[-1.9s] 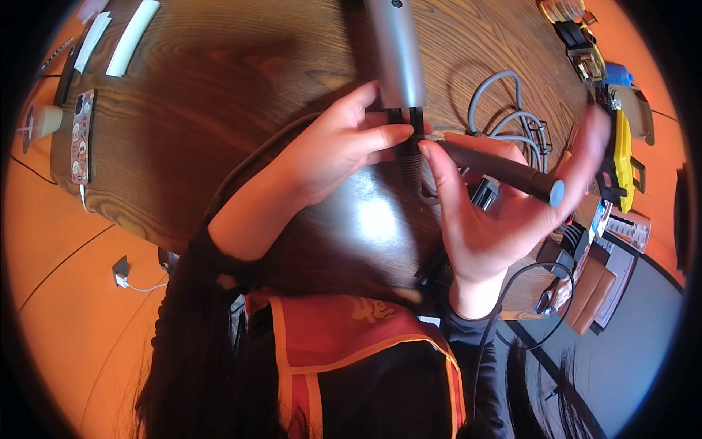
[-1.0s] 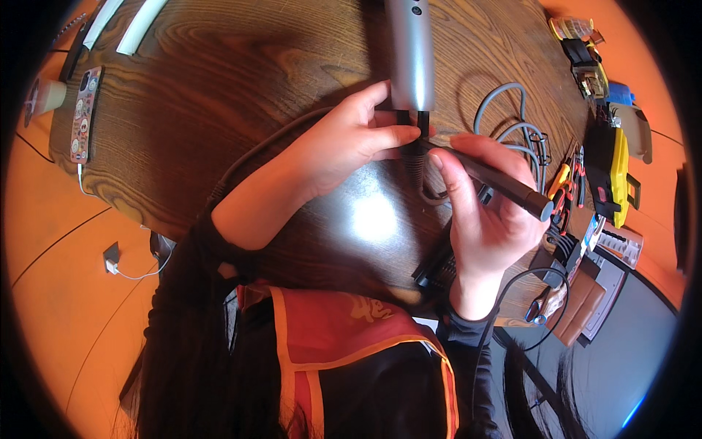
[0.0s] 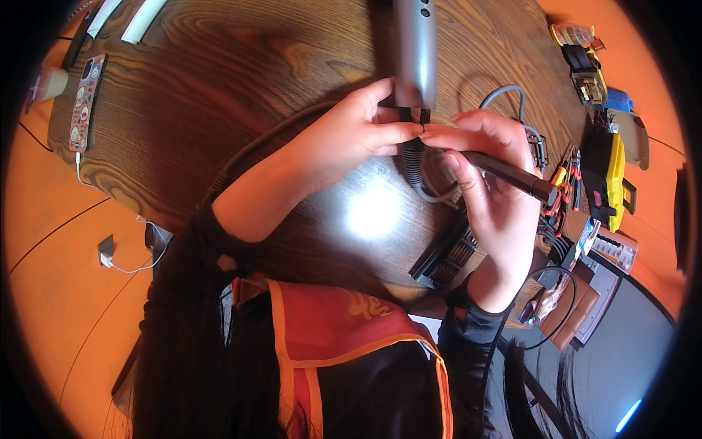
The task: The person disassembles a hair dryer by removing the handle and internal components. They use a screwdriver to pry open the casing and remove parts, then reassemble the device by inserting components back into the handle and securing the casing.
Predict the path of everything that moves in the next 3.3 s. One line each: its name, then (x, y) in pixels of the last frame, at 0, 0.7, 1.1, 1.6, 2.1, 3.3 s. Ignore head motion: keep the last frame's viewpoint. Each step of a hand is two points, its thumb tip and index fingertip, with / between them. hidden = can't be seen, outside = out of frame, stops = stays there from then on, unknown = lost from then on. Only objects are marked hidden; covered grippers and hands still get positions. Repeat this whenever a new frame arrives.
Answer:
grey and pink hair dryer: (415, 57) (413, 56) (412, 56) (411, 56) (426, 27) (426, 27)
dark precision screwdriver: (496, 169) (490, 179) (490, 174) (522, 209) (493, 235) (544, 237)
black screwdriver bit case: (445, 252) (445, 252) (445, 252) (445, 252) (445, 252) (477, 246)
small metal screwdriver bit: (427, 141) (428, 141) (430, 141) (452, 162) (433, 213) hidden
left hand: (415, 129)/(422, 98) (417, 124)/(420, 99) (413, 126)/(422, 96) (412, 129)/(418, 104) (427, 223)/(438, 203) (454, 219)/(472, 225)
right hand: (451, 160)/(459, 123) (438, 159)/(462, 137) (441, 163)/(456, 144) (506, 192)/(517, 184) (509, 231)/(504, 222) (547, 228)/(546, 222)

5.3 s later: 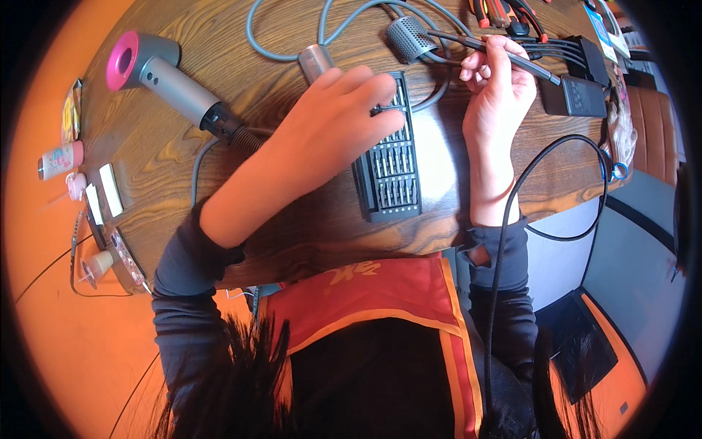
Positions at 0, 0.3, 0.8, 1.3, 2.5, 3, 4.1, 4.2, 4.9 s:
grey and pink hair dryer: (170, 86) (170, 86) (170, 86) (170, 86) (170, 86) (170, 86) (172, 97) stops
dark precision screwdriver: (502, 55) (504, 55) (505, 57) (451, 180) (431, 191) (428, 178) (282, 93) (275, 94) (239, 125)
black screwdriver bit case: (388, 151) (386, 155) (390, 164) (392, 157) (376, 173) stops
small metal screwdriver bit: hidden hidden hidden hidden (342, 152) (347, 163) (234, 124) (235, 126) (219, 144)
left hand: (377, 128)/(388, 121) (383, 120)/(386, 116) (382, 113)/(393, 103) (385, 127)/(411, 111) (328, 162)/(326, 160) (327, 169)/(323, 166) (229, 119)/(245, 98) (231, 119)/(245, 96) (251, 120)/(253, 98)
right hand: (494, 40)/(489, 35) (495, 40)/(490, 35) (501, 43)/(491, 41) (415, 180)/(433, 170) (421, 186)/(415, 168) (418, 172)/(408, 157) (266, 105)/(263, 91) (259, 113)/(256, 95) (232, 145)/(223, 130)

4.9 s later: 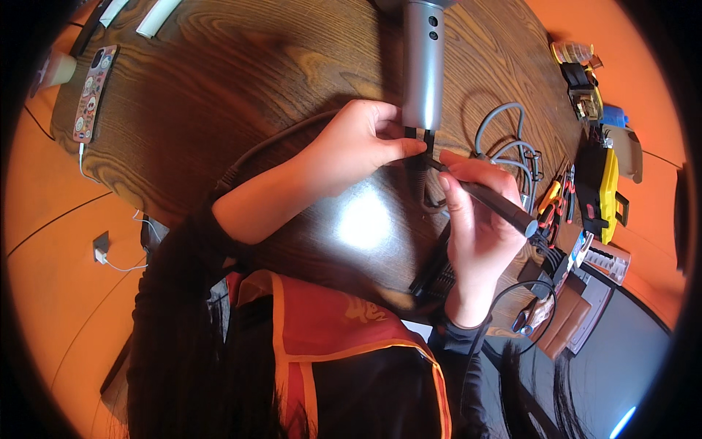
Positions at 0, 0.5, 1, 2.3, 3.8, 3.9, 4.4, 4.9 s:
grey and pink hair dryer: (423, 64) (429, 53) (434, 18) (454, 55) (332, 217) (323, 180) (334, 30) (355, 52)
dark precision screwdriver: (485, 195) (499, 187) (466, 183) (389, 208) (393, 255) (380, 220) (364, 219) (389, 221)
small metal screwdriver bit: (426, 158) (420, 153) (401, 146) (357, 175) (366, 224) (359, 200) (349, 209) (359, 205)
left hand: (419, 147)/(426, 128) (415, 110)/(427, 121) (393, 62)/(404, 71) (435, 106)/(424, 86) (356, 238)/(394, 135) (359, 214)/(372, 146) (362, 103)/(371, 77) (395, 77)/(394, 72)
right hand: (439, 177)/(457, 168) (462, 168)/(480, 170) (469, 199)/(492, 165) (398, 235)/(397, 206) (397, 246)/(385, 268) (385, 232)/(371, 245) (396, 231)/(395, 217) (406, 242)/(410, 222)

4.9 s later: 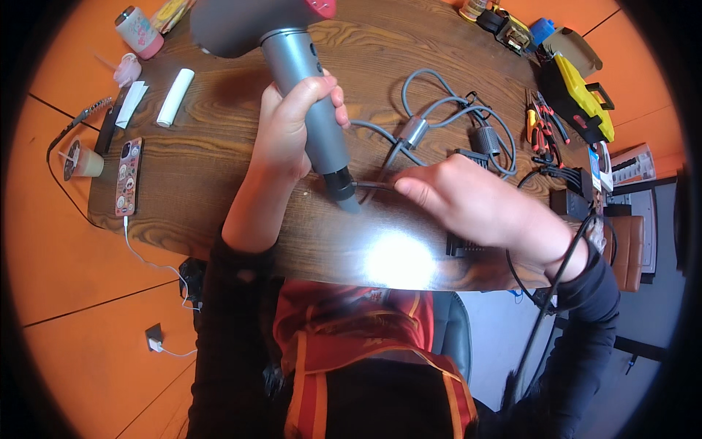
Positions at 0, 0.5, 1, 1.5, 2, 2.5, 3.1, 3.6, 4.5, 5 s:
grey and pink hair dryer: (298, 71) (296, 71) (295, 72) (294, 71) (296, 71) (295, 71) (294, 71) (291, 70) (290, 76) (284, 95)
dark precision screwdriver: (386, 185) (395, 183) (389, 178) (385, 179) (375, 178) (372, 177) (367, 177) (365, 177) (403, 168) (460, 174)
small metal screwdriver bit: (358, 183) (360, 183) (359, 181) (358, 180) (359, 181) (357, 179) (357, 180) (356, 179) (388, 169) (495, 159)
right hand: (404, 191)/(407, 184) (417, 189)/(402, 157) (412, 186)/(417, 176) (411, 192)/(415, 177) (396, 183)/(396, 170) (398, 186)/(394, 175) (392, 184)/(388, 176) (386, 187)/(379, 178) (409, 170)/(417, 166) (481, 172)/(476, 152)

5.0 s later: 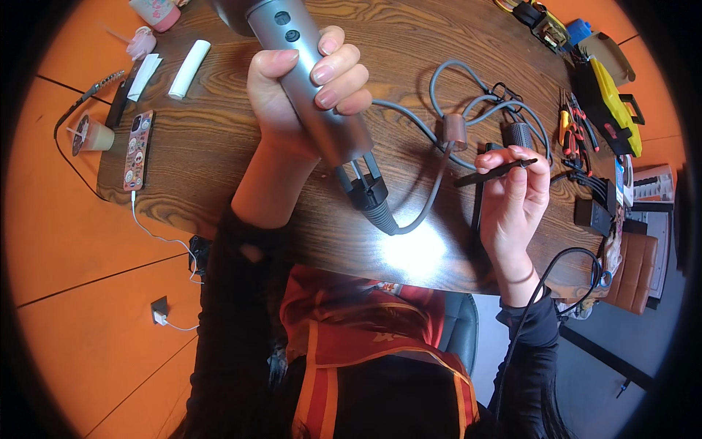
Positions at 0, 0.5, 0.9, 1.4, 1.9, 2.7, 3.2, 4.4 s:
grey and pink hair dryer: (305, 66) (306, 68) (307, 66) (322, 62) (329, 60) (333, 68) (338, 74) hidden
dark precision screwdriver: (494, 172) (473, 176) (511, 204) (470, 256) (476, 242) (489, 180) (483, 163) (482, 149)
small metal screwdriver bit: (533, 161) (488, 173) (444, 185) (383, 202) (392, 195) (398, 179) (395, 173) (401, 166)
left hand: (285, 57)/(316, 50) (286, 59)/(317, 53) (289, 56)/(317, 51) (304, 57)/(343, 57) (337, 60)/(369, 61) (344, 52)/(361, 55) (348, 49)/(360, 58) unknown
right hand: (517, 173)/(513, 150) (475, 182)/(495, 144) (507, 170)/(513, 138) (429, 226)/(445, 231) (409, 202)/(439, 220) (407, 179)/(436, 176) (414, 174)/(437, 115) (424, 162)/(569, 121)

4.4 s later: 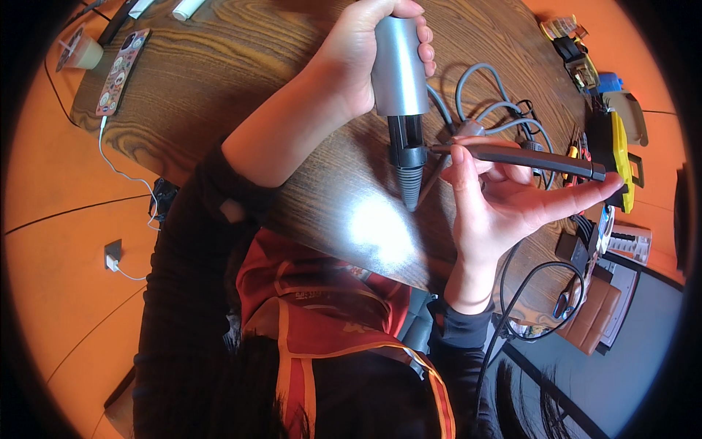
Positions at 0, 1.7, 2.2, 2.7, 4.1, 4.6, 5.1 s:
dark precision screwdriver: (522, 159) (520, 165) (516, 170) (516, 172) (515, 165) (519, 167) (517, 161)
right hand: (455, 152)/(608, 165) (554, 175)/(606, 169) (554, 175)/(600, 165) (562, 183)/(607, 177) (555, 177)/(597, 167) (560, 179)/(604, 168) (546, 170)/(602, 169)

